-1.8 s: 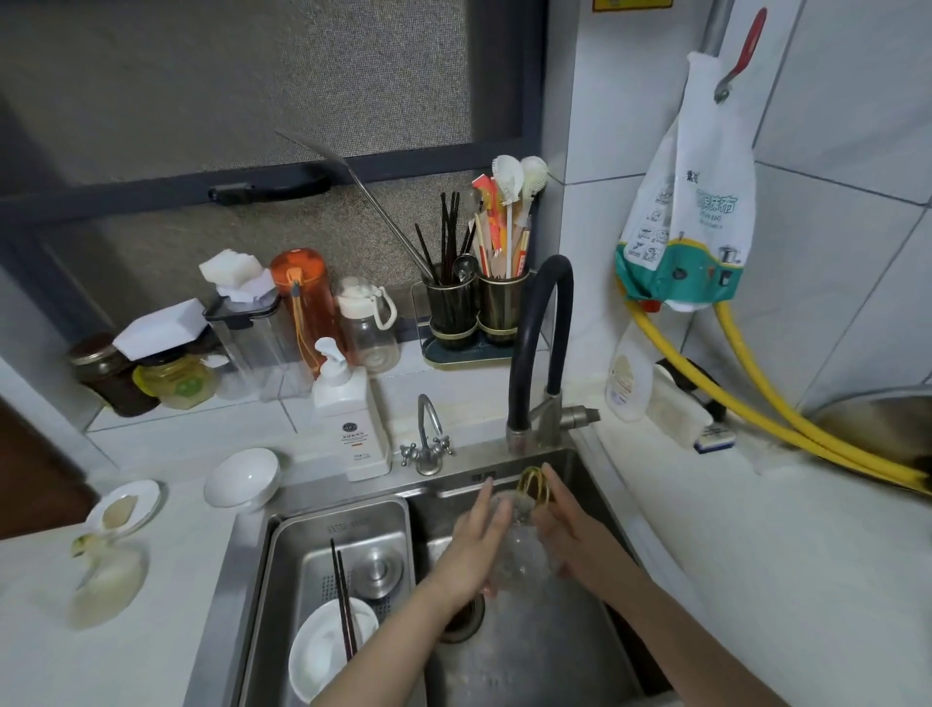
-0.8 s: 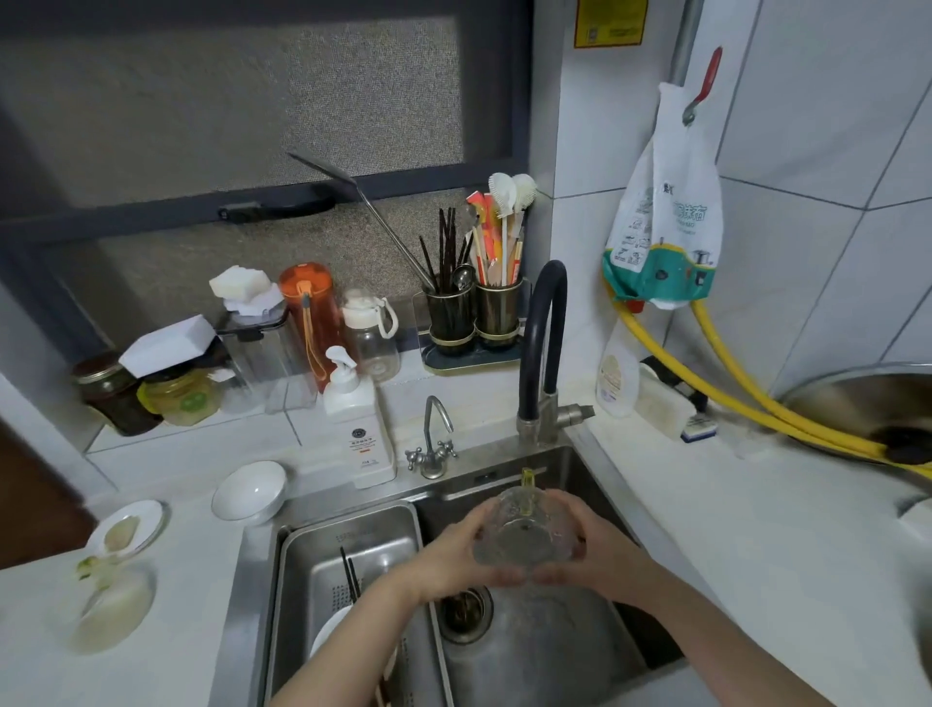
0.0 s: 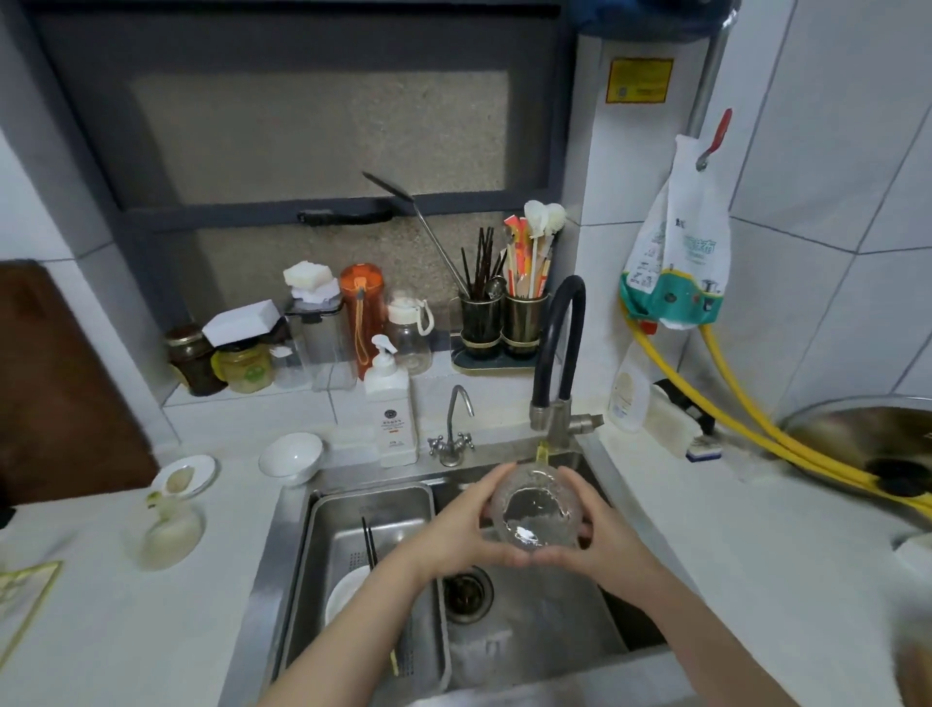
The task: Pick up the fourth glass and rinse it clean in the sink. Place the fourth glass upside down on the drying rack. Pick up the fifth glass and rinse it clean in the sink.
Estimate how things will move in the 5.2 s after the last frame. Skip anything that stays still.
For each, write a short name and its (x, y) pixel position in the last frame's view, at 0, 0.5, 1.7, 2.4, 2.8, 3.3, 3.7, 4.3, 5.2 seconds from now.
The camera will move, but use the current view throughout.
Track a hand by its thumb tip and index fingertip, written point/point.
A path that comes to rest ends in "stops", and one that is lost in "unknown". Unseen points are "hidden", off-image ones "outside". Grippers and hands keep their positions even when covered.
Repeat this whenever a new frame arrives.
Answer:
textured glass cup with gold handle: (536, 509) (489, 550) outside outside (24, 608) (26, 608) outside outside outside
textured glass cup with gold handle: (163, 534) (163, 534) (163, 534) (163, 534) (163, 534) (163, 534) (163, 534) (170, 527) (194, 562)
left hand: (534, 564)/(528, 466) (482, 610)/(462, 508) outside outside outside outside outside (152, 562)/(138, 529) (189, 593)/(179, 543)
right hand: (524, 566)/(539, 472) (498, 610)/(503, 512) outside outside outside outside (15, 562)/(23, 547) (163, 540)/(190, 498) (171, 606)/(188, 535)

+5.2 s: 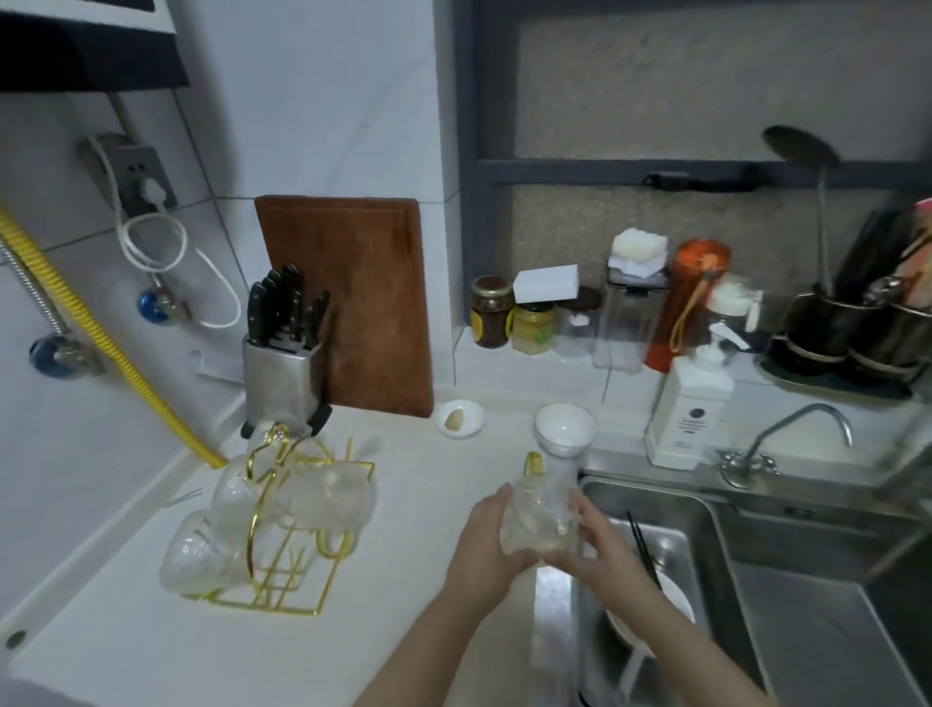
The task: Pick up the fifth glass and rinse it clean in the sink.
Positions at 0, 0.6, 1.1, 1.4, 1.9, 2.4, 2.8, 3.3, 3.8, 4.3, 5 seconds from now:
textured glass cup with gold handle: (539, 518) (910, 675) outside outside (927, 593) outside outside outside outside outside outside
left hand: (553, 551)/(524, 494) outside/(879, 632) outside outside outside/(910, 538) outside/(914, 545) outside/(876, 516) outside outside outside outside
right hand: (539, 558)/(549, 493) outside outside outside outside outside outside outside outside outside outside

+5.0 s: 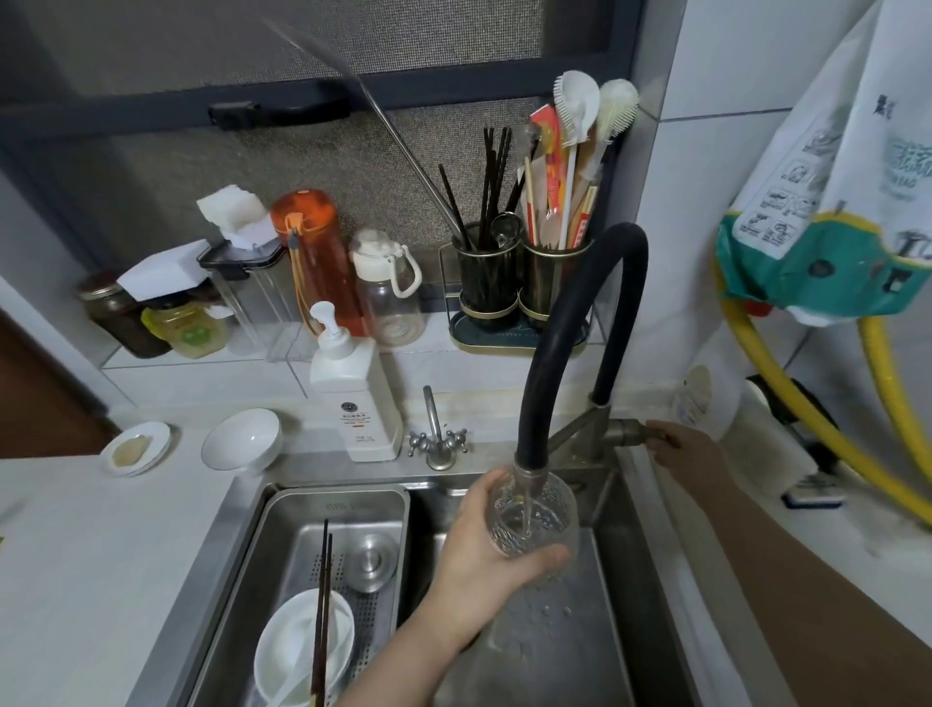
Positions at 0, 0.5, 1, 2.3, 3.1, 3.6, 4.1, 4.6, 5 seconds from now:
textured glass cup with gold handle: (532, 522) (532, 531) (527, 539) (515, 546) (507, 527) (546, 550) (504, 530) (508, 547) (529, 557)
left hand: (575, 560)/(517, 470) (562, 564)/(520, 484) (545, 570)/(527, 501) (525, 509)/(519, 513) (490, 460)/(484, 462) (561, 486)/(536, 494) (520, 496)/(505, 483) (515, 606)/(490, 483) (547, 621)/(522, 519)
right hand: (653, 442)/(648, 435) (586, 491)/(592, 467) (490, 584)/(518, 511) (502, 537)/(514, 506) (503, 511)/(499, 492) (558, 488)/(537, 495) (509, 512)/(505, 475) (497, 574)/(511, 496) (514, 598)/(534, 500)

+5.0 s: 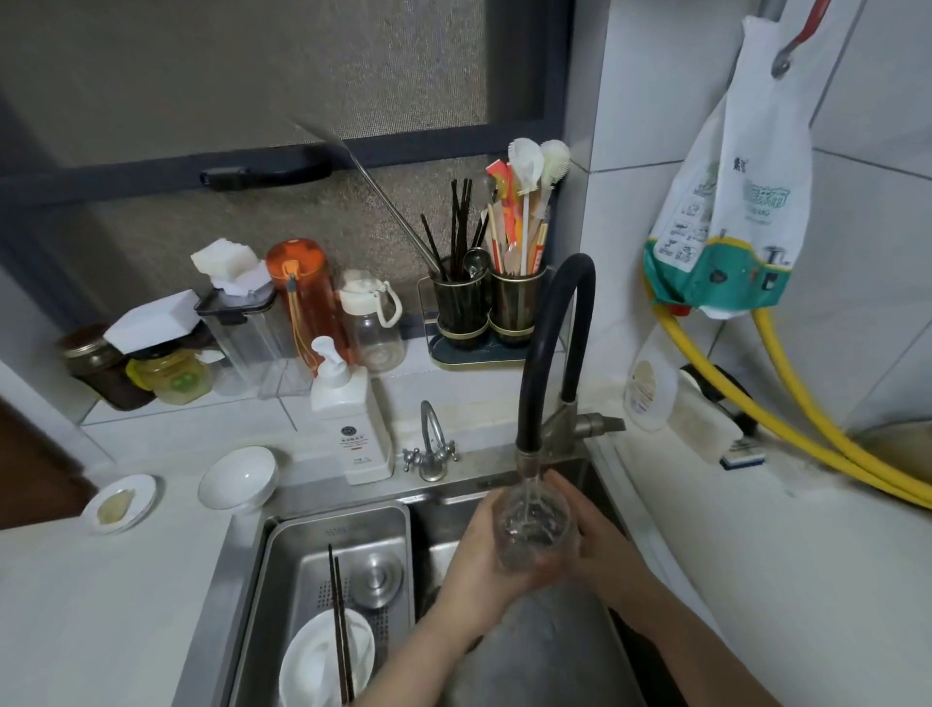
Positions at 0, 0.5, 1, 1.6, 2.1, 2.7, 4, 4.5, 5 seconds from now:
textured glass cup with gold handle: (534, 528) (521, 543) (512, 514) (529, 513) (513, 529) (515, 517) (514, 526) (506, 540) (513, 526)
left hand: (556, 576)/(525, 497) (529, 576)/(510, 494) (516, 559)/(502, 483) (524, 541)/(513, 480) (526, 533)/(505, 477) (530, 554)/(511, 467) (526, 571)/(512, 482) (516, 558)/(514, 481) (520, 572)/(512, 481)
right hand: (528, 562)/(531, 482) (535, 579)/(525, 503) (519, 552)/(508, 483) (534, 534)/(532, 484) (524, 501)/(534, 503) (525, 504)/(528, 502) (507, 493)/(517, 506) (503, 503)/(511, 514) (519, 510)/(517, 511)

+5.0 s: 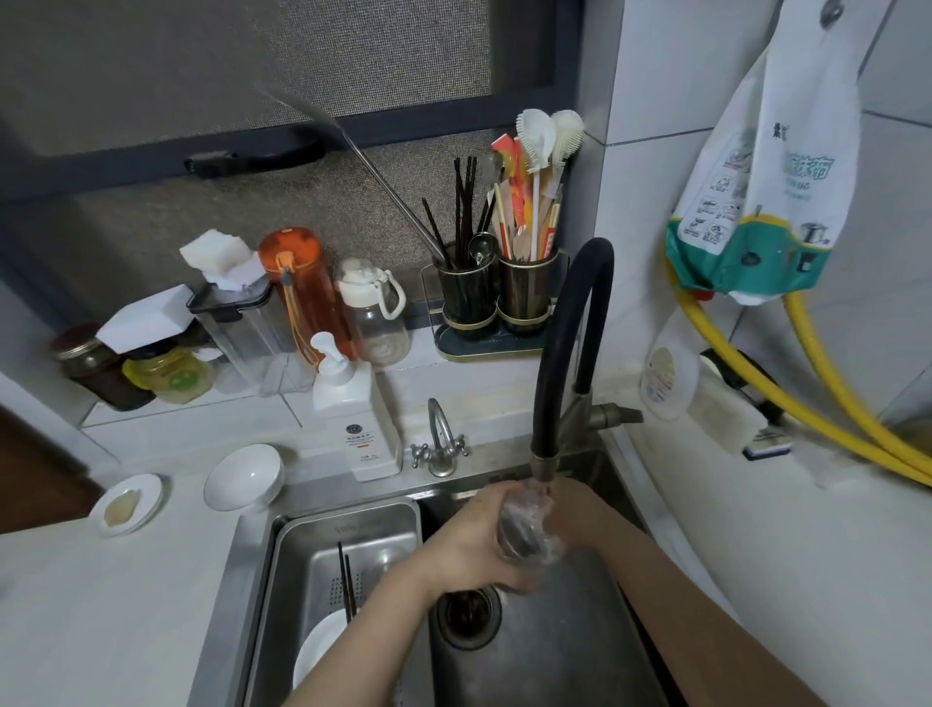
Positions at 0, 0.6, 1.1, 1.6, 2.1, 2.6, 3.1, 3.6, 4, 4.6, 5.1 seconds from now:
textured glass cup with gold handle: (529, 529) (520, 545) (555, 548) (558, 524) (544, 528) (536, 517) (543, 506) (542, 514) (556, 509) (550, 521) (530, 569)
left hand: (537, 580)/(526, 482) (533, 531)/(514, 514) (543, 483)/(535, 525) (542, 476)/(523, 479) (539, 559)/(516, 481) (544, 557)/(516, 474) (582, 540)/(540, 474) (559, 487)/(532, 481) (575, 476)/(539, 455) (566, 478)/(534, 465) (541, 502)/(533, 518)
right hand: (534, 511)/(532, 512) (527, 517)/(517, 496) (546, 491)/(546, 496) (565, 477)/(557, 491) (543, 473)/(535, 491) (534, 553)/(535, 479) (544, 500)/(530, 477) (576, 459)/(581, 446) (603, 418)/(626, 398) (581, 437)/(594, 427) (534, 528)/(523, 505)

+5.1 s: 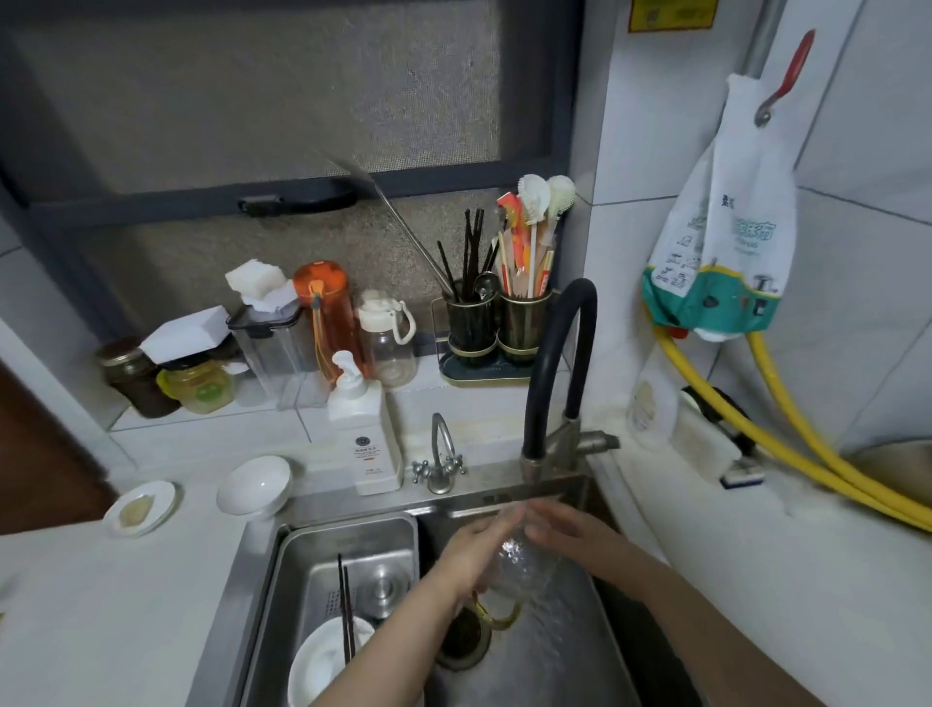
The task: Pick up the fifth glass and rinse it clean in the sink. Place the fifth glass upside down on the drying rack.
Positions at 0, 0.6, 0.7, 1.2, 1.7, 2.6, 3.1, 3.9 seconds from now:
textured glass cup with gold handle: (518, 563) (497, 596) (506, 587) (529, 596) (382, 682) outside outside outside
left hand: (529, 501)/(523, 521) (517, 544)/(493, 515) (534, 574)/(466, 477) (581, 637)/(495, 478) (371, 665)/(338, 603) outside outside outside
right hand: (522, 522)/(514, 508) (496, 583)/(512, 515) (502, 611)/(521, 510) (511, 693)/(542, 525) outside/(403, 620) outside outside outside

